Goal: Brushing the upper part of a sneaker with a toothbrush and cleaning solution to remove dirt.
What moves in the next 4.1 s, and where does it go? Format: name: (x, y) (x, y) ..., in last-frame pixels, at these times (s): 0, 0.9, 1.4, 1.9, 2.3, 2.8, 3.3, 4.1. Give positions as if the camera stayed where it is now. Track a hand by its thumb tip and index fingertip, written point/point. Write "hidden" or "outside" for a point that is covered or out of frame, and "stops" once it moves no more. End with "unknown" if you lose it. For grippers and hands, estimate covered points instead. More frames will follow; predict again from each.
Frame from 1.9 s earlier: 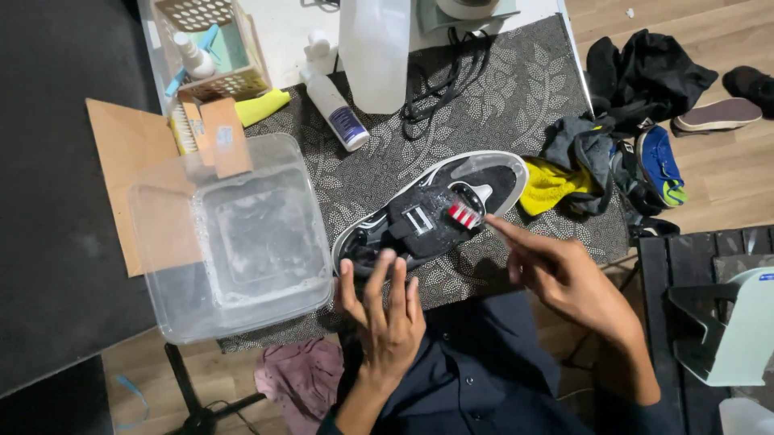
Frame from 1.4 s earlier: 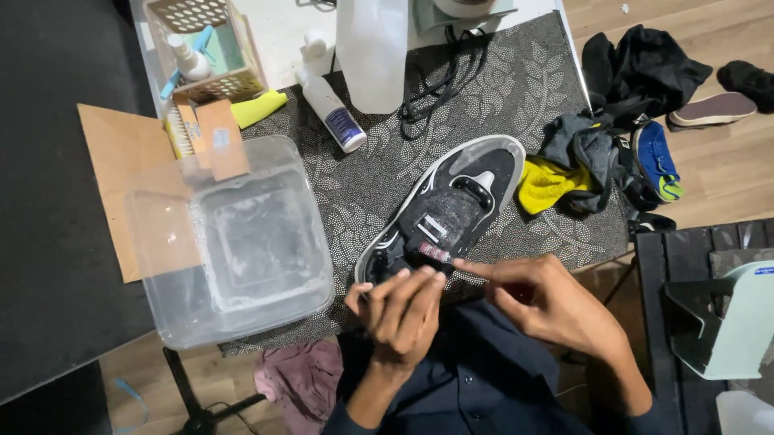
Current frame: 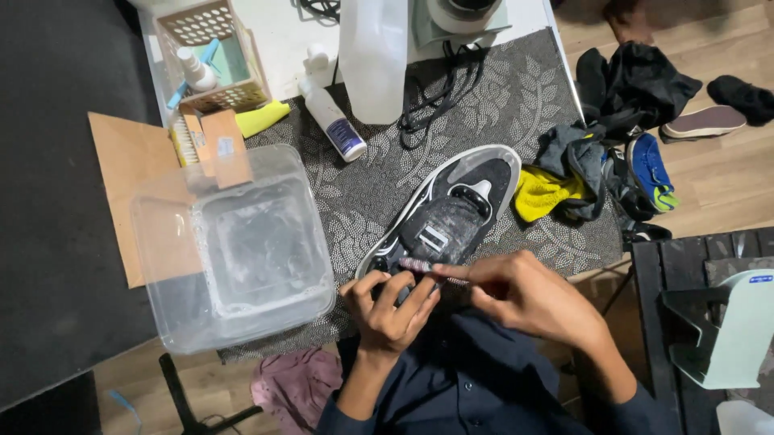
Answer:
red toothbrush: (449, 274) (474, 227) (447, 255) (479, 227) (493, 241) (493, 213) (497, 241) (468, 273)
right hand: (472, 288)/(458, 293) (482, 255)/(456, 224) (464, 277)/(434, 243) (493, 255)/(479, 263) (511, 256)/(478, 227) (502, 245)/(482, 213) (516, 264)/(485, 234) (487, 289)/(446, 269)

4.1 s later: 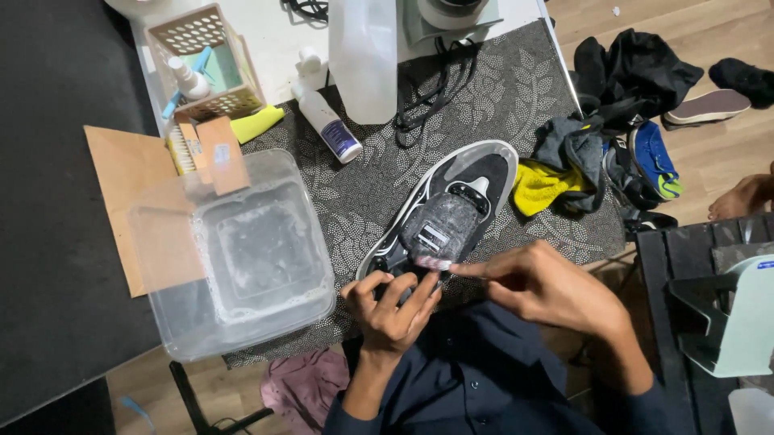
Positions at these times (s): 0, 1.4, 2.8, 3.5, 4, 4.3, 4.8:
black and white sneaker: (438, 220) (436, 219) (438, 220) (439, 219) (439, 220) (447, 208) (450, 190)
red toothbrush: (467, 271) (466, 229) (508, 229) (495, 200) (504, 227) (489, 263) (491, 201)
left hand: (436, 277)/(436, 276) (438, 283)/(438, 270) (436, 275)/(437, 271) (436, 275)/(436, 271) (432, 278)/(405, 256) (418, 252)/(397, 232) (428, 227)/(415, 219)
right hand: (487, 286)/(445, 267) (485, 256)/(465, 257) (541, 251)/(505, 219) (516, 238)/(483, 195) (521, 249)/(495, 222) (496, 276)/(471, 250) (498, 228)/(481, 197)

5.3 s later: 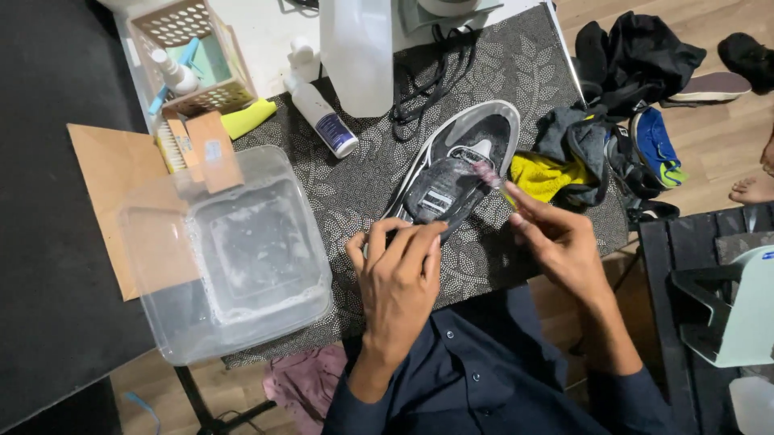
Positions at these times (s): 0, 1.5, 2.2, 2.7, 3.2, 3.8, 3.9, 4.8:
black and white sneaker: (450, 185) (444, 193) (431, 178) (443, 173) (445, 182) (443, 185) (453, 172) (468, 140)
red toothbrush: (512, 198) (517, 184) (474, 207) (500, 200) (535, 206) (492, 228) (524, 176) (382, 281)
left hand: (436, 235)/(445, 231) (435, 268)/(374, 211) (423, 249)/(332, 203) (450, 239)/(359, 200) (464, 245)/(369, 207) (475, 247)/(404, 221) (475, 236)/(414, 219) (395, 322)/(413, 314)
right hand: (513, 215)/(509, 180) (520, 209)/(511, 170) (488, 239)/(472, 223) (508, 231)/(491, 206) (541, 238)/(529, 216) (509, 252)/(494, 224) (529, 214)/(520, 179) (454, 287)/(410, 288)

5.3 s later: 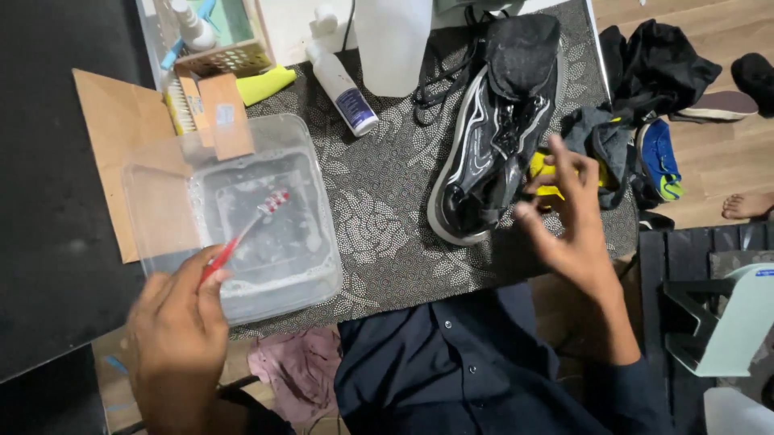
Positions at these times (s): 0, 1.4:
red toothbrush: (236, 243) (259, 271)
left hand: (215, 278)/(222, 251) (298, 309)/(249, 277)
right hand: (521, 209)/(551, 143) (462, 224)/(481, 200)

